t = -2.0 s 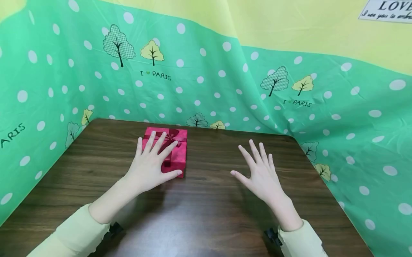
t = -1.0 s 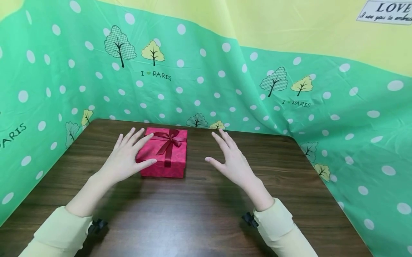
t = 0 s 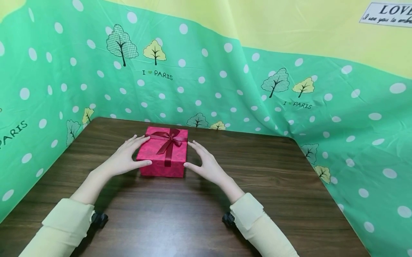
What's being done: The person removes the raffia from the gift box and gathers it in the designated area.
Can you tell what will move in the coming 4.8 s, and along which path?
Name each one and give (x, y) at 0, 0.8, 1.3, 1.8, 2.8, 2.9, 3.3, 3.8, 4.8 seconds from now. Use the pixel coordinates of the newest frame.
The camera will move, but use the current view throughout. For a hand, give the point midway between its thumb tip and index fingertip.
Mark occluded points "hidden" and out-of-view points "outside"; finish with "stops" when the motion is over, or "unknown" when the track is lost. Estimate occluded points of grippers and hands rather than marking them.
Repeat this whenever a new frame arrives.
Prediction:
red gift box lid with ribbon bow: (164, 145) (164, 145) (164, 144) (164, 143) (164, 141) (164, 140) (164, 138) (164, 134) (163, 126)

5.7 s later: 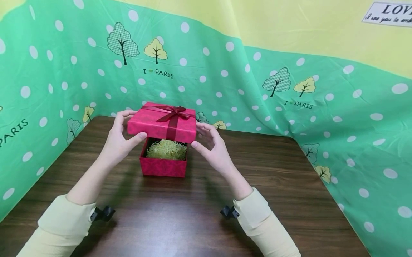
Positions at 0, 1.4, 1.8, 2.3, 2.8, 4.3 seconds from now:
red gift box lid with ribbon bow: (163, 121) (155, 117) (155, 119) (147, 127) (138, 131) (113, 145)
left hand: (146, 122) (139, 125) (136, 128) (123, 130) (113, 133) (89, 139)
right hand: (200, 134) (195, 132) (192, 132) (183, 135) (172, 139) (143, 151)

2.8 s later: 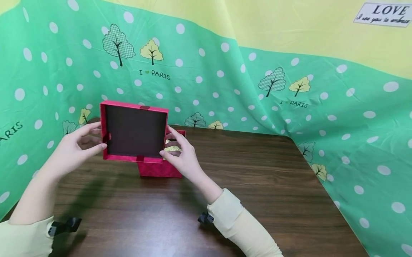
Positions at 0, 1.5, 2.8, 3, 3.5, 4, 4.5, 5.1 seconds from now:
red gift box lid with ribbon bow: (135, 132) (110, 147) (94, 157) (93, 159) (92, 162) (94, 166) stops
left hand: (109, 134) (84, 141) (72, 148) (71, 150) (71, 153) (74, 158) (74, 160) (78, 161)
right hand: (169, 139) (140, 151) (126, 163) (125, 165) (122, 169) (124, 173) stops

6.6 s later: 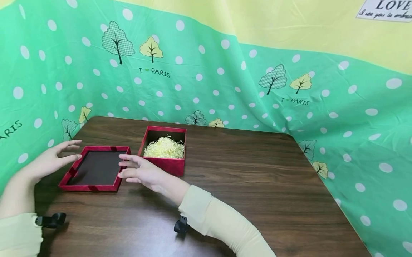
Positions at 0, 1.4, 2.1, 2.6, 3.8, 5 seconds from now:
left hand: (85, 149) (126, 137) (147, 143) (153, 145) (154, 145) unknown
right hand: (123, 166) (164, 127) (166, 133) (165, 143) (166, 151) (169, 144)

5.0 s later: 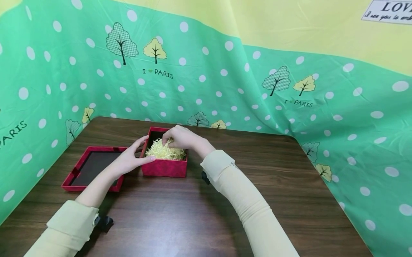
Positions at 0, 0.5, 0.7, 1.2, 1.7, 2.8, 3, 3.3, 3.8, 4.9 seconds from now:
clump of pale yellow raffia: (165, 150) (165, 147) (166, 146) (167, 142) (170, 138) (185, 130) (187, 130) (196, 131) (211, 131) (245, 135)
right hand: (172, 146) (173, 140) (174, 137) (177, 130) (181, 123) (197, 112) (200, 112) (210, 113) (226, 116) (265, 123)

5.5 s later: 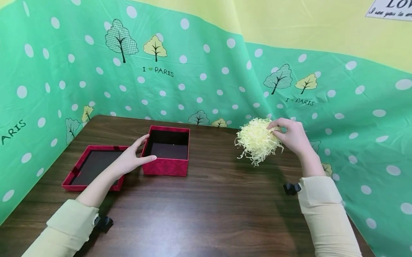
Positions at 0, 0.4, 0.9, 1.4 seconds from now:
clump of pale yellow raffia: (257, 140) (257, 145) (254, 154) (250, 155)
right hand: (279, 130) (276, 136) (270, 146) (263, 153)

